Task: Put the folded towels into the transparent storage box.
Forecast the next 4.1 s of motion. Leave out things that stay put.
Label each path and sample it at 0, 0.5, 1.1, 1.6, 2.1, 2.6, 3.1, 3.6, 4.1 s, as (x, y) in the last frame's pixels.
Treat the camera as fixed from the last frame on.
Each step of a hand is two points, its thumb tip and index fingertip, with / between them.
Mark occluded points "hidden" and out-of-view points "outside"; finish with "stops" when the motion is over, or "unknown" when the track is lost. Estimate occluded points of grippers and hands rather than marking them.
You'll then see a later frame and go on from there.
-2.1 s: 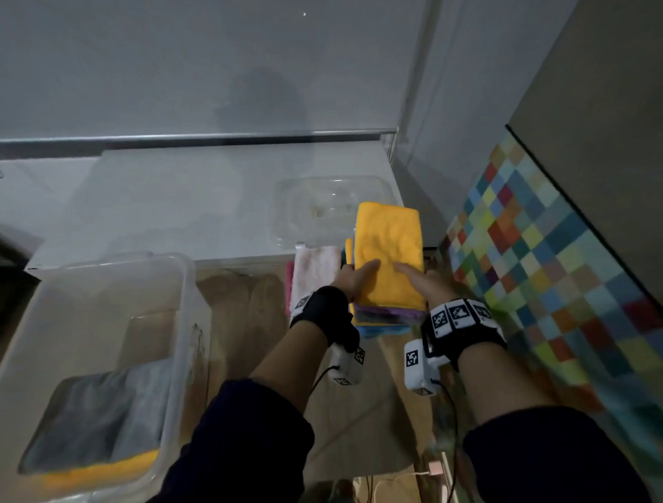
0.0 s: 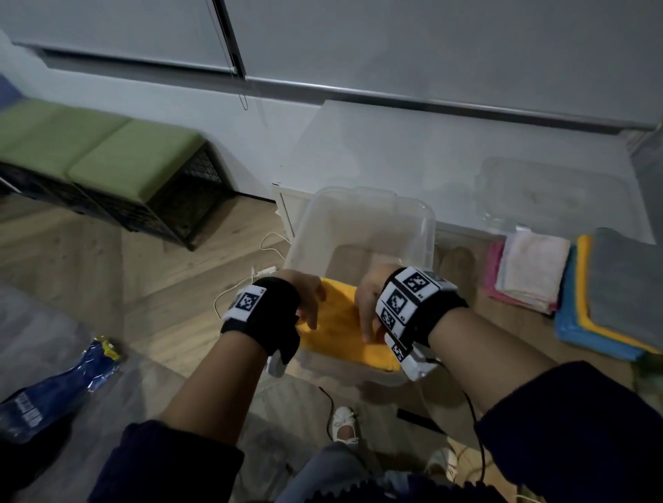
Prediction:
yellow and purple towel stack: (342, 324) (340, 326) (355, 313) stops
gray and yellow towel stack: (625, 288) (625, 288) (625, 288) (625, 288) (618, 282) (616, 280) (633, 270) (541, 234) (365, 208)
left hand: (309, 328)/(318, 297) (309, 314)/(309, 305) (321, 286)/(317, 292) (608, 259)/(603, 269) (626, 282)/(563, 277) (599, 282)/(562, 271) (612, 267)/(577, 258) (552, 203)/(503, 174) (340, 181)/(342, 197)
right hand: (367, 335)/(376, 323) (368, 322)/(369, 315) (394, 313)/(376, 309) (643, 276)/(662, 271) (632, 286)/(630, 309) (631, 282)/(641, 300) (648, 271)/(660, 279) (560, 227)/(544, 196) (423, 189)/(407, 213)

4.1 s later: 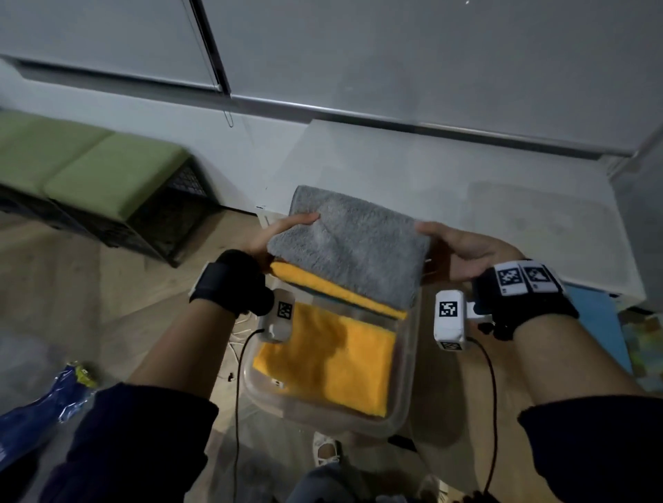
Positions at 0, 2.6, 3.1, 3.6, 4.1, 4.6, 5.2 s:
gray and yellow towel stack: (350, 249) (377, 286) (377, 286) (377, 286) (377, 286) (377, 286) hidden
blue folded towel: (599, 324) (599, 324) (599, 324) (586, 336) (600, 372) (558, 279) (360, 260)
left hand: (324, 219)/(327, 233) (385, 230)/(388, 244) (559, 342)/(564, 349) (580, 348)/(538, 351) (578, 351)/(541, 344) (542, 231)/(499, 203) (343, 226)/(328, 236)
right hand: (410, 236)/(394, 251) (399, 242)/(398, 247) (619, 323)/(610, 324) (593, 340)/(604, 349) (605, 368)/(598, 369) (576, 280)/(546, 266) (359, 246)/(358, 254)

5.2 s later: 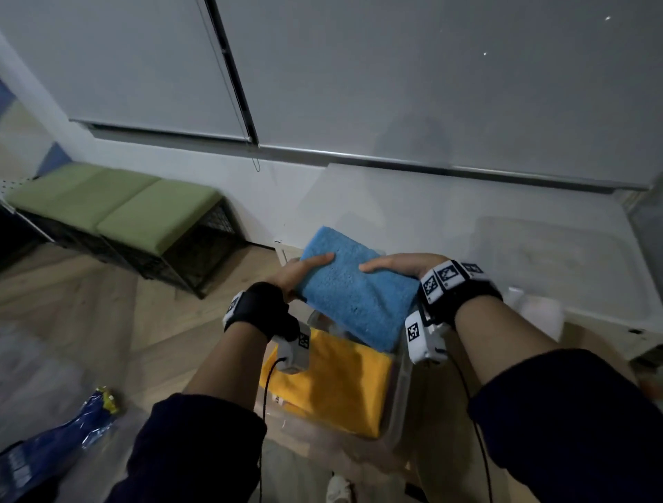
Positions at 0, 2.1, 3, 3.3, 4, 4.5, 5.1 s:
blue folded towel: (357, 287) (361, 308) (364, 324) stops
pale pink folded towel: (539, 313) (539, 313) (529, 331) (526, 326) (530, 316) (438, 271) (354, 291)
left hand: (341, 255)/(330, 266) (343, 293)/(343, 293) (512, 329)/(496, 325) (513, 330)/(496, 328) (520, 311)/(484, 290) (436, 240)/(429, 248) (335, 286)/(339, 294)
right hand: (355, 274)/(356, 282) (380, 294)/(378, 294) (532, 332)/(551, 343) (530, 329)/(553, 328) (532, 313)/(535, 308) (436, 266)/(420, 254) (371, 278)/(372, 281)

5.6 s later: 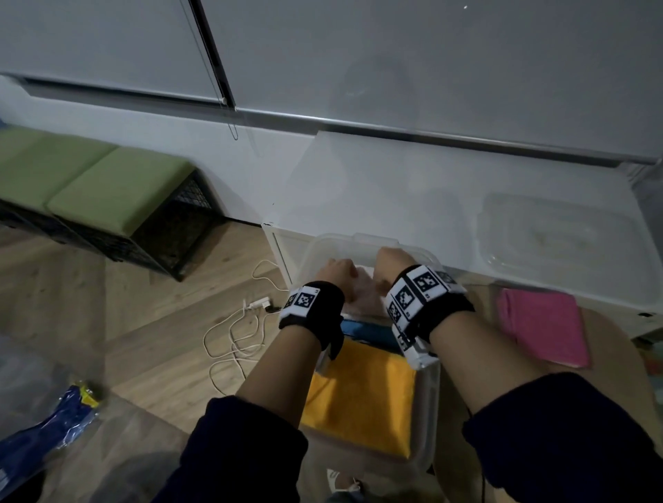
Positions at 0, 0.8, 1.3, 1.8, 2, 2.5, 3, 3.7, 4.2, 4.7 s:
pale pink folded towel: (365, 295) (368, 298) (370, 311) stops
bright pink folded towel: (544, 326) (544, 326) (544, 326) (544, 323) (543, 332) (540, 290) (376, 274) (369, 285) (372, 290) (357, 284)
left hand: (349, 289)/(351, 269) (351, 287)/(350, 277) (499, 278)/(497, 270) (532, 316)/(519, 319) (537, 326)/(507, 323) (536, 276)/(495, 274) (354, 256)/(355, 261) (352, 273)/(354, 258) (366, 298)/(363, 269) (331, 273)/(339, 263)
right hand: (385, 278)/(386, 274) (380, 300)/(383, 307) (550, 298)/(540, 302) (555, 318)/(569, 328) (559, 329)/(569, 341) (542, 271)/(531, 280) (382, 257)/(385, 265) (392, 270)/(398, 256) (391, 274)/(397, 275) (375, 279)/(382, 277)

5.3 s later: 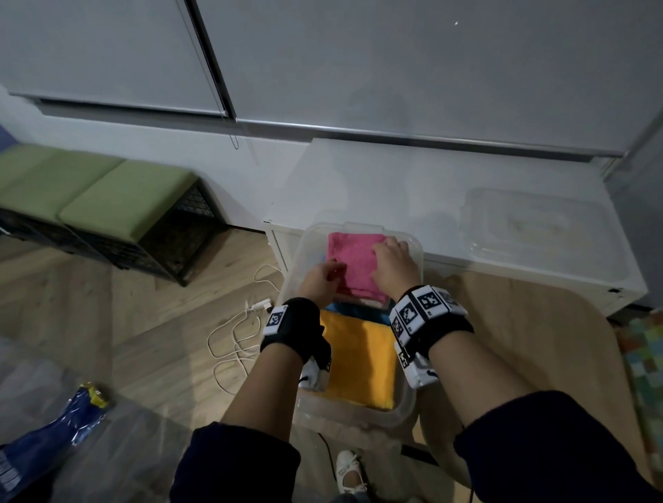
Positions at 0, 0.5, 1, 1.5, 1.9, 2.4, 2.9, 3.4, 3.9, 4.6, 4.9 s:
bright pink folded towel: (356, 265) (355, 268) (500, 287) stops
transparent storage box: (355, 324) (355, 324) (355, 324) (375, 301) (416, 294) (435, 290) (447, 305) stops
transparent box lid with handle: (541, 230) (541, 230) (541, 230) (541, 230) (541, 230) (541, 230) (541, 230) (549, 239) (596, 197) (459, 283) (458, 282)
left hand: (338, 276)/(345, 265) (332, 282)/(342, 267) (293, 300)/(290, 278) (350, 233)/(357, 229) (402, 229)/(421, 227) (379, 234)/(379, 216) (403, 225)/(399, 218) (407, 226)/(401, 217) (394, 231)/(375, 237) (375, 279)/(354, 268) (381, 270)/(355, 275)
right hand: (379, 267)/(378, 246) (374, 270)/(373, 259) (423, 257)/(422, 243) (468, 299)/(473, 296) (498, 318)/(521, 318) (590, 274)/(585, 288) (554, 267)/(549, 241) (546, 266)/(549, 249) (574, 240)/(606, 210) (441, 340)/(454, 298) (575, 298)/(591, 296)

